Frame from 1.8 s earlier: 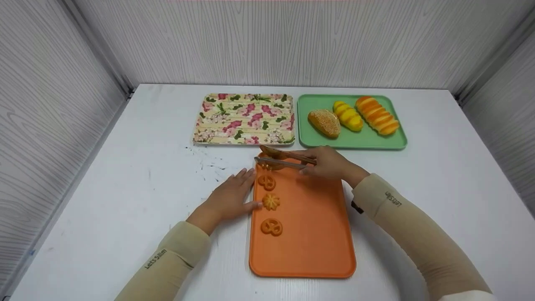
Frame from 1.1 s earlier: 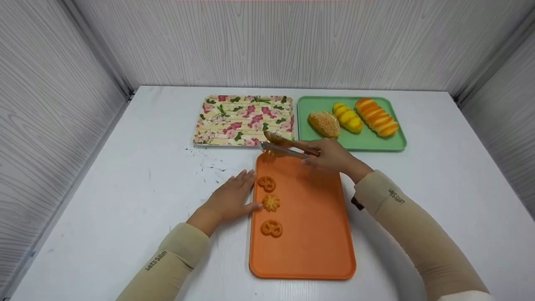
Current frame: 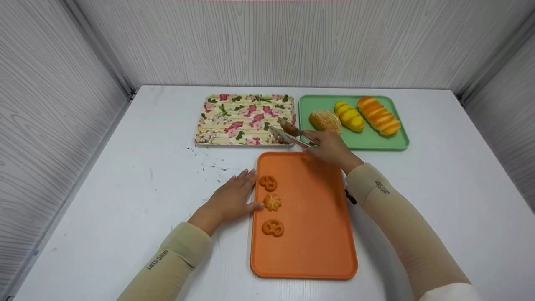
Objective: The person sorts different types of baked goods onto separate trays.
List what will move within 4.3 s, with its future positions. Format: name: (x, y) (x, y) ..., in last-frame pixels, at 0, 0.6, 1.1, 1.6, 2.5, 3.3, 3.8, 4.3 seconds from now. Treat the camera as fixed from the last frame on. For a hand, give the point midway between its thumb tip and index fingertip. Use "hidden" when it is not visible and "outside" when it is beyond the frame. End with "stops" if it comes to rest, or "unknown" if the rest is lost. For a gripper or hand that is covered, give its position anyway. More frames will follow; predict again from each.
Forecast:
metal serving tongs: (295, 137) (294, 134) (292, 142) (292, 160) (293, 179) (291, 182) (290, 180) (293, 167)
pretzel-shaped cookie: (267, 183) (267, 183) (267, 183) (267, 183) (267, 183) (267, 183) (270, 179) (272, 168)
right hand: (298, 136) (299, 133) (295, 142) (296, 157) (296, 178) (293, 179) (294, 177) (297, 167)

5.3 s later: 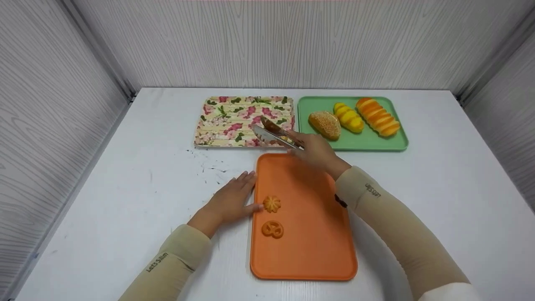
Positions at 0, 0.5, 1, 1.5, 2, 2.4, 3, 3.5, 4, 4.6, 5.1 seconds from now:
metal serving tongs: (281, 137) (279, 139) (278, 137) (281, 137) (286, 149) (287, 165) (292, 187) (293, 198) (293, 202) (294, 200) (298, 178)
flower-shaped cookie: (272, 204) (272, 204) (272, 204) (272, 204) (272, 204) (272, 204) (272, 204) (272, 204) (272, 204) (273, 204) (276, 181)
right hand: (284, 136) (279, 137) (280, 136) (285, 135) (288, 148) (293, 162) (297, 186) (299, 197) (299, 200) (301, 198) (305, 179)

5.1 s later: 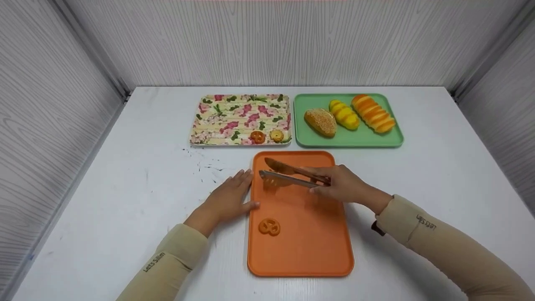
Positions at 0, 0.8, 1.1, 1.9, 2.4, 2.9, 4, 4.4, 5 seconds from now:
metal serving tongs: (294, 176) (292, 136) (290, 126) (288, 123) (286, 120) (286, 124) (289, 181) (288, 202) (293, 220)
flower-shaped cookie: (273, 179) hidden hidden hidden hidden hidden (278, 123) stops
right hand: (301, 176) (295, 139) (292, 128) (292, 124) (291, 122) (293, 126) (297, 181) (295, 199) (301, 217)

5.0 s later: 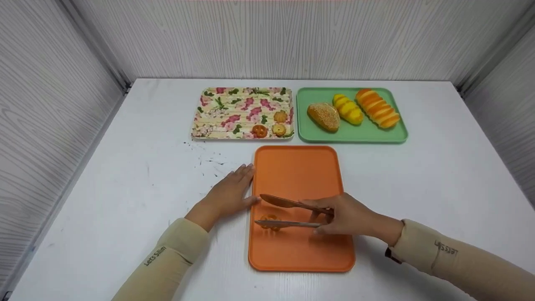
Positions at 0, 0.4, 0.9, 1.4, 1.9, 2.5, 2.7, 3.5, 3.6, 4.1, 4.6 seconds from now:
metal serving tongs: (294, 215) (293, 220) (294, 216) (296, 212) (300, 188) (291, 152) (289, 144) (281, 119) (280, 118) stops
pretzel-shaped cookie: (270, 222) (270, 222) (271, 218) (270, 217) (275, 192) (271, 152) (270, 144) (267, 129) (267, 127) (266, 119) (266, 119)
right hand: (303, 212) (302, 217) (302, 215) (303, 211) (307, 188) (298, 153) (294, 145) (285, 120) (284, 119) stops

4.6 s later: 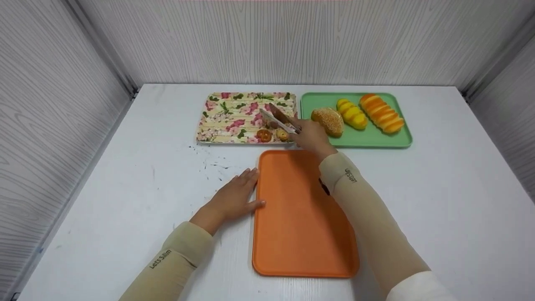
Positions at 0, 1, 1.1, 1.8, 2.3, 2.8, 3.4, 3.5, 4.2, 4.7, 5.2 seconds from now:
metal serving tongs: (282, 121) (284, 113) (284, 112) (320, 99) (342, 99) (367, 99) (400, 107) (407, 109) (426, 122) (430, 130) (431, 134)
right hand: (284, 123) (288, 115) (289, 114) (320, 101) (342, 101) (365, 100) (398, 106) (404, 108) (420, 120) (423, 129) (427, 131)

